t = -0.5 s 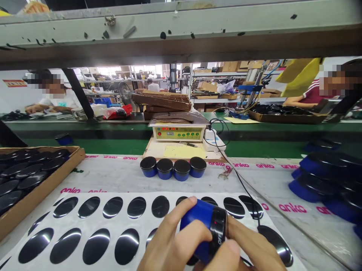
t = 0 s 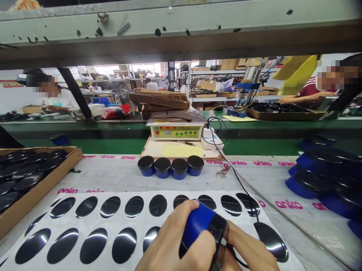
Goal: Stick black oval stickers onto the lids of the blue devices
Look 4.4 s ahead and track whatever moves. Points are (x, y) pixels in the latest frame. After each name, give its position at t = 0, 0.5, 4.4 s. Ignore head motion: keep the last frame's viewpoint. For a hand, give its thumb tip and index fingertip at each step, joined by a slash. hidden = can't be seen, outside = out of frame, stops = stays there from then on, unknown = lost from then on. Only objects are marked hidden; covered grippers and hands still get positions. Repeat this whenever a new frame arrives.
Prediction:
blue device with black lid: hidden (209, 193) (212, 167)

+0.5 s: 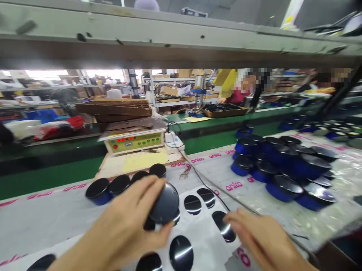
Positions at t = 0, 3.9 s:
blue device with black lid: (164, 203) (174, 170)
left hand: (170, 217)/(172, 183) (153, 216)/(156, 189)

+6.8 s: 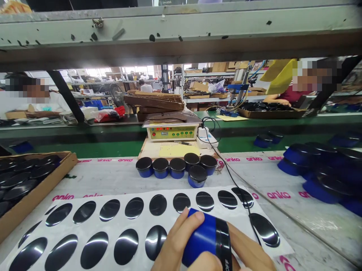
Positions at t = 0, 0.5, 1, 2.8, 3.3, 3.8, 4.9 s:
blue device with black lid: (145, 167) (145, 167) (145, 167) (145, 167) (145, 167) (145, 167) (140, 161)
blue device with black lid: hidden hidden (175, 193) (179, 175) stops
white sheet of black oval stickers: (150, 226) (150, 226) (150, 226) (150, 226) (150, 226) (157, 228) (158, 222)

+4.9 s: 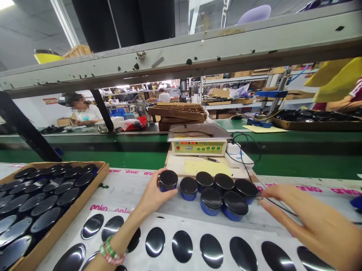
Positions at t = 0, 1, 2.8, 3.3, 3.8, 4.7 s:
blue device with black lid: (167, 181) (134, 177) (133, 184) stops
blue device with black lid: (188, 188) (188, 188) (190, 248) (186, 241) outside outside
left hand: (175, 190)/(168, 171) (141, 179)/(134, 170) (190, 246)/(173, 226) (193, 242)/(174, 222) outside/(207, 241) outside/(209, 241)

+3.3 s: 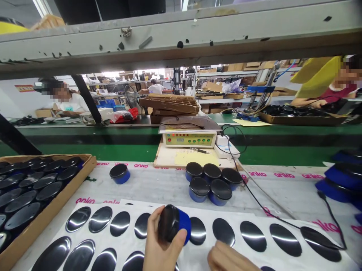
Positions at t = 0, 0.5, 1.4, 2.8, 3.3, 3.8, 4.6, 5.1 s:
blue device with black lid: (120, 174) (120, 174) (120, 174) (120, 174) (199, 252) (210, 258) stops
blue device with black lid: (174, 225) (205, 258) (199, 252) (143, 148) (140, 152) stops
black oval sticker: hidden (243, 254) (207, 255) hidden hidden hidden hidden hidden
black oval sticker: hidden outside outside outside outside (245, 262) (214, 259) (214, 260)
left hand: (181, 225)/(164, 209) outside/(194, 224) outside/(196, 224) (143, 148)/(139, 144) (211, 262)/(187, 231) outside/(195, 220) outside/(198, 220) outside/(199, 221)

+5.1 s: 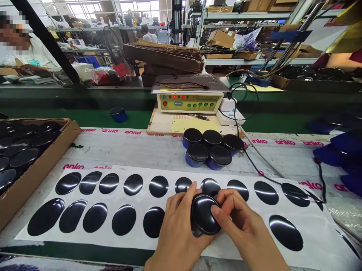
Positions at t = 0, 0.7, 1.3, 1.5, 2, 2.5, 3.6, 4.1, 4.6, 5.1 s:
blue device with black lid: (205, 215) (155, 127) (130, 103) stops
blue device with black lid: (192, 138) (192, 138) (192, 138) (192, 138) (192, 138) (192, 138) (194, 126) (221, 173) (201, 200) (212, 212)
blue device with black lid: (232, 144) (234, 143) (261, 145) (259, 182) (213, 218) (145, 142) (141, 140) stops
blue device with black lid: (219, 158) (219, 158) (219, 158) (219, 158) (219, 158) (230, 157) (263, 153) stops
black oval sticker: (260, 231) (260, 231) (260, 231) (260, 231) (260, 231) (260, 231) (260, 231) (260, 231) (260, 231) (262, 245)
left hand: (214, 226)/(195, 183) (161, 139)/(162, 123) (180, 114)/(183, 105) (248, 206)/(277, 143) (219, 237)/(208, 196) (158, 144)/(155, 128) (206, 133)/(196, 112) (203, 170)/(222, 145) (212, 216)/(190, 178) (222, 226)/(210, 190)
right hand: (213, 204)/(224, 219) (237, 152)/(231, 131) (260, 148)/(250, 139) (265, 194)/(249, 172) (256, 249)/(239, 219) (222, 161)/(216, 145) (213, 137)/(205, 115) (231, 201)/(216, 139) (251, 231)/(238, 190) (264, 232)/(259, 240)

